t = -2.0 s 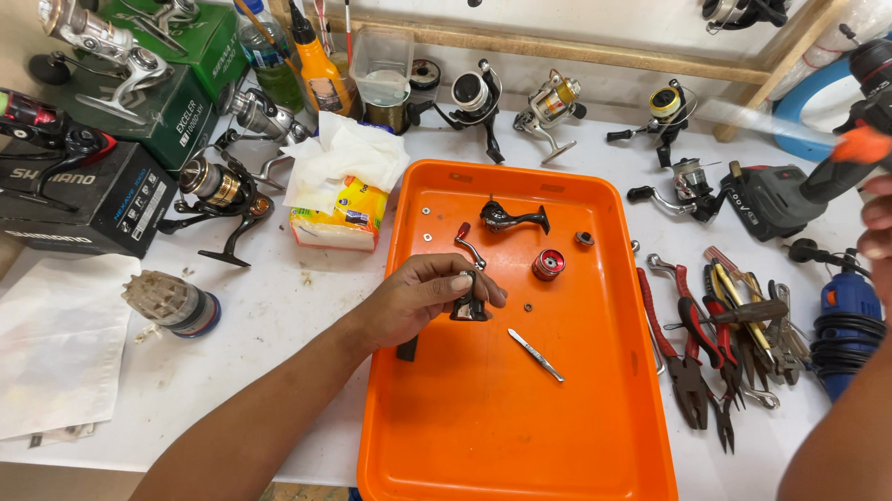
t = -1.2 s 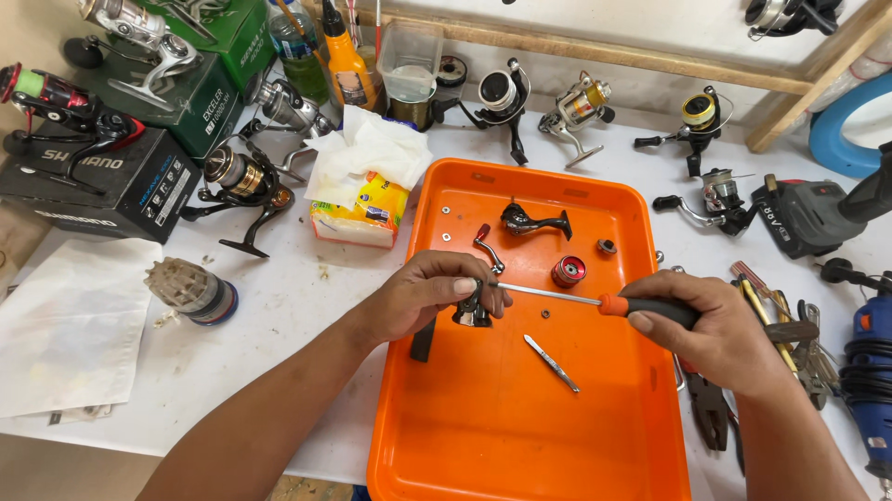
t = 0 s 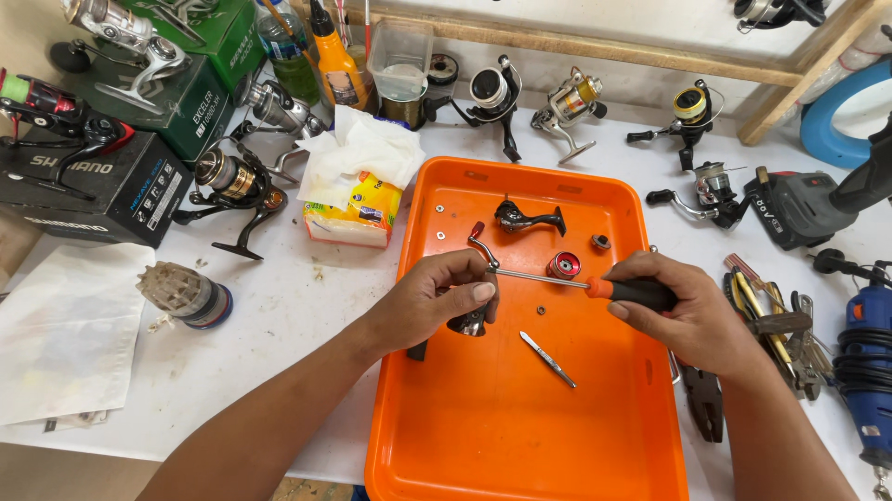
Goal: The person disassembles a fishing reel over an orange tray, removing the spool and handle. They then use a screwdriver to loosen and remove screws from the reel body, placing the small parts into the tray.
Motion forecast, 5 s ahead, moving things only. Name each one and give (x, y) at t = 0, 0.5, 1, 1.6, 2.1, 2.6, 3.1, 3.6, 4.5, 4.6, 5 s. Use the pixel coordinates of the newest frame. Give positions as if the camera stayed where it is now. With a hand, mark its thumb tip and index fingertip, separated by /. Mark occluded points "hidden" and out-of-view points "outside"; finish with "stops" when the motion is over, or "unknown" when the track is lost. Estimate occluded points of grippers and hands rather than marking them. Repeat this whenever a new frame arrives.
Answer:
screwdriver with orange and black handle: (598, 288) (603, 287) (633, 259) (576, 277) (606, 269) (599, 268) (571, 300) (599, 299) (619, 299) (618, 301) (609, 320)
black reel rotor with wire bail: (468, 312) (469, 301) (475, 295) (534, 288) (554, 287) (549, 285) (528, 290) (488, 289) (483, 290) (484, 290) (486, 274)
left hand: (491, 288)/(485, 302) (485, 276)/(505, 271) (486, 265)/(510, 278) (545, 250)/(555, 236) (435, 235)/(444, 226) (408, 259)/(404, 215) (541, 290)/(557, 286) (488, 265)/(510, 286) (497, 278)/(503, 306) (496, 281)/(506, 303) (495, 297)/(517, 290)
right hand: (616, 307)/(608, 283) (624, 302)/(613, 283) (653, 277)/(633, 267) (530, 314)/(544, 286) (570, 297)/(574, 278) (561, 297)/(568, 277) (539, 323)/(566, 280) (602, 313)/(587, 291) (620, 307)/(613, 284) (619, 309)/(610, 285) (615, 330)/(585, 308)

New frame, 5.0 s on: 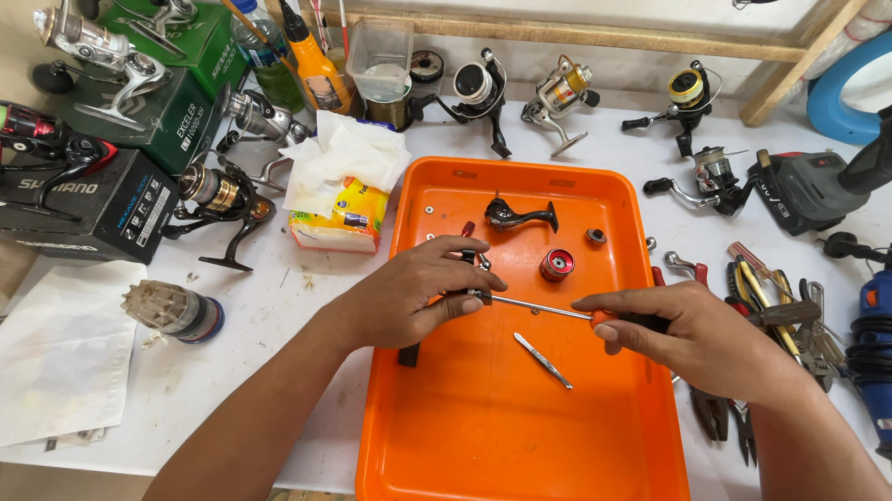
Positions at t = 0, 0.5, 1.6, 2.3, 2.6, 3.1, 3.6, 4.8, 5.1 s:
screwdriver with orange and black handle: (599, 319) (596, 317) (581, 313) (579, 315) (578, 316) (586, 319) (580, 317) (580, 284) (586, 294)
black reel rotor with wire bail: (467, 278) (466, 275) (457, 268) (456, 268) (454, 269) (459, 276) (458, 270) (458, 247) (456, 253)
left hand: (477, 302)/(500, 292) (473, 303)/(493, 284) (465, 300)/(474, 290) (463, 299)/(475, 287) (463, 300)/(470, 293) (468, 303)/(475, 300) (464, 299)/(487, 278) (480, 268)/(474, 256) (478, 268)/(484, 252)
right hand: (605, 328)/(575, 306) (598, 335)/(578, 303) (595, 326)/(572, 306) (594, 326)/(571, 309) (594, 321)/(572, 311) (598, 335)/(573, 308) (597, 314)/(579, 318) (585, 305)/(571, 269) (594, 312)/(577, 280)

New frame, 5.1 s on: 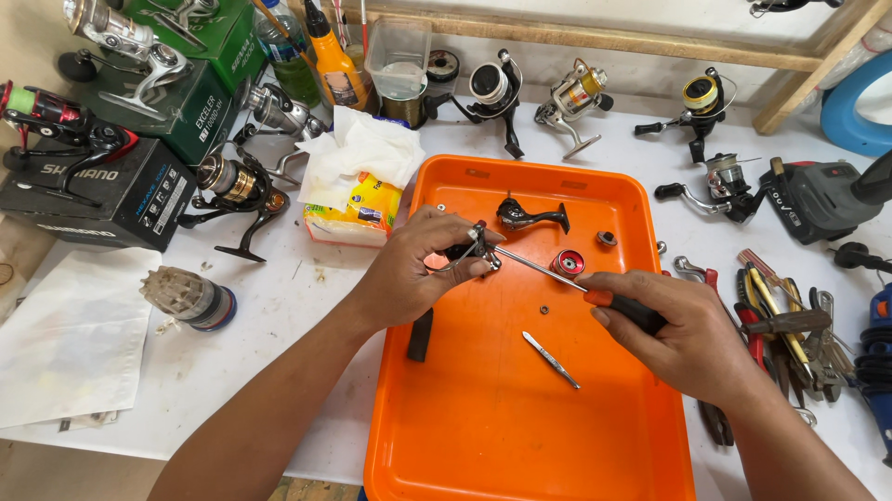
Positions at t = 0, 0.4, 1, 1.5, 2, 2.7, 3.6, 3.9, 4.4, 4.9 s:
screwdriver with orange and black handle: (596, 295) (596, 298) (598, 299) (586, 301) (568, 312) (566, 309) (620, 275) (595, 294) (593, 301) (592, 302)
black reel rotor with wire bail: (470, 250) (466, 253) (465, 258) (466, 264) (469, 267) (468, 268) (450, 227) (465, 242) (470, 255) (467, 257)
left hand: (491, 265)/(497, 250) (485, 271)/(497, 248) (487, 278)/(498, 247) (482, 277)/(486, 264) (478, 279)/(485, 266) (472, 273)/(488, 262) (458, 248)/(475, 228) (461, 245)/(488, 235) (476, 270)/(499, 248) (481, 277)/(498, 254)
right hand: (604, 313)/(588, 281) (608, 313)/(585, 289) (608, 313)/(589, 290) (609, 304)/(577, 300) (576, 338)/(553, 296) (573, 326)/(554, 293) (607, 288)/(600, 243) (587, 309)/(574, 269) (582, 312)/(572, 280) (580, 314)/(568, 287)

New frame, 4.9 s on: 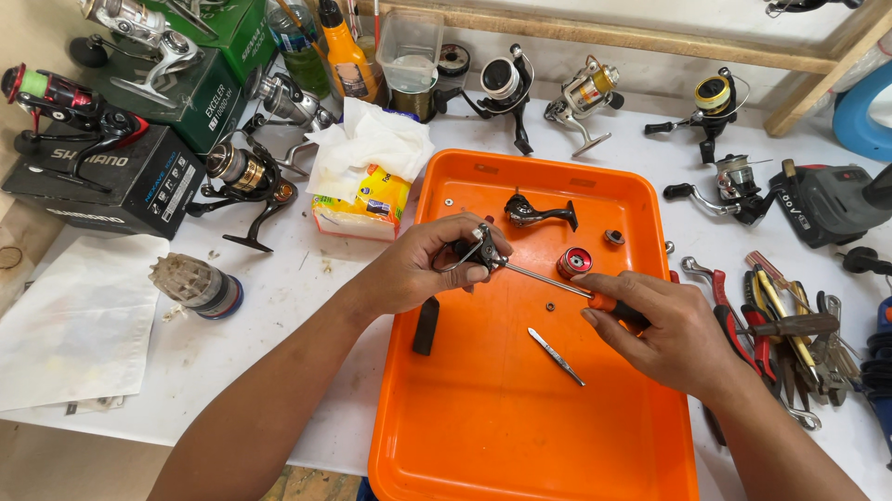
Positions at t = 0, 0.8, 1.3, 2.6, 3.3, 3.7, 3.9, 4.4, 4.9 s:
screwdriver with orange and black handle: (601, 299) (603, 299) (596, 296) (586, 297) (596, 313) (586, 331) (593, 322) (586, 322) (583, 330)
black reel rotor with wire bail: (477, 250) (471, 258) (472, 263) (469, 265) (508, 304) (514, 315) (526, 304) (531, 312) (524, 338)
left hand: (490, 271)/(507, 249) (491, 278)/(508, 252) (485, 275)/(492, 265) (482, 276)/(489, 268) (535, 336)/(539, 256) (540, 348)/(540, 276) (535, 336)/(537, 264) (545, 349)/(540, 298) (545, 385)/(550, 339)
right hand: (588, 311)/(577, 284) (595, 308)/(575, 272) (597, 304)/(587, 285) (634, 290)/(575, 280) (571, 343)/(566, 299) (563, 345)/(555, 323) (567, 333)/(561, 312) (568, 332)/(562, 319) (562, 340)/(563, 342)

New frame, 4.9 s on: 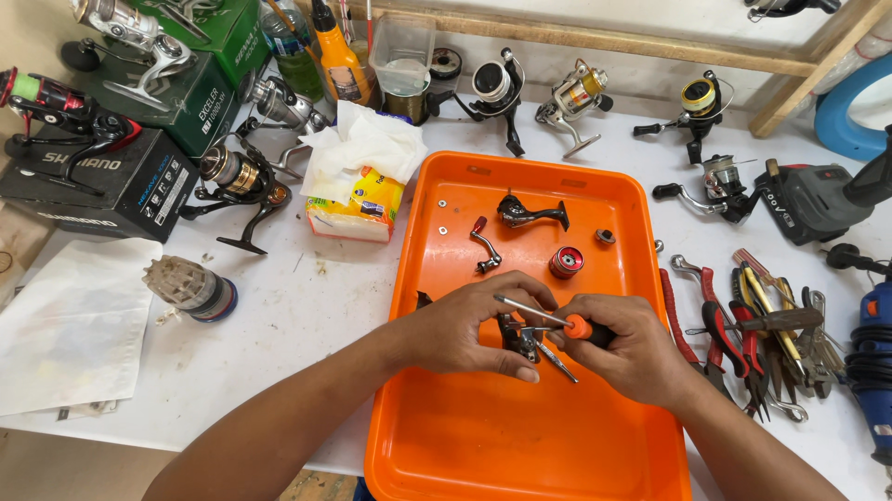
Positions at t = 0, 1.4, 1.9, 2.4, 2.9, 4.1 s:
screwdriver with orange and black handle: (576, 327) (586, 304) (584, 287) (576, 300) (573, 300) (561, 295)
black reel rotor with wire bail: (519, 335) (529, 315) (494, 281) (440, 234) stops
left hand: (539, 380)/(544, 335) (542, 350)/(534, 250) (518, 310)/(526, 283) (455, 240)/(472, 227) (459, 241)/(473, 230) (472, 248)/(464, 248)
right hand: (556, 337)/(557, 339) (563, 316)/(560, 335) (582, 316)/(575, 269) (581, 317)/(563, 282) (583, 320)/(562, 286) (576, 303)/(553, 283)

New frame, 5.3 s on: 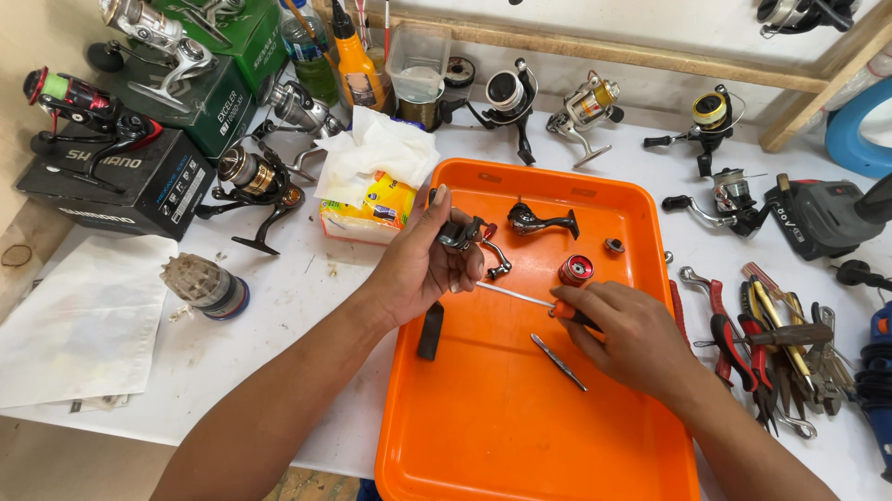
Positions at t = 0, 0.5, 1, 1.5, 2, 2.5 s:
screwdriver with orange and black handle: (563, 309) (561, 315) (550, 328) stops
black reel rotor with wire bail: (459, 232) (465, 229) (495, 253) (513, 293) (516, 354) (494, 345)
left hand: (442, 186)/(477, 227) (450, 199)/(479, 220) (515, 287)/(506, 243) (513, 325)/(522, 289) (511, 384)/(527, 337) (473, 312)/(458, 266)
right hand: (568, 315)/(559, 291) (566, 328)/(555, 301) (555, 346)/(547, 317) (663, 246)/(647, 262) (569, 266)/(564, 257) (596, 288)/(607, 296)

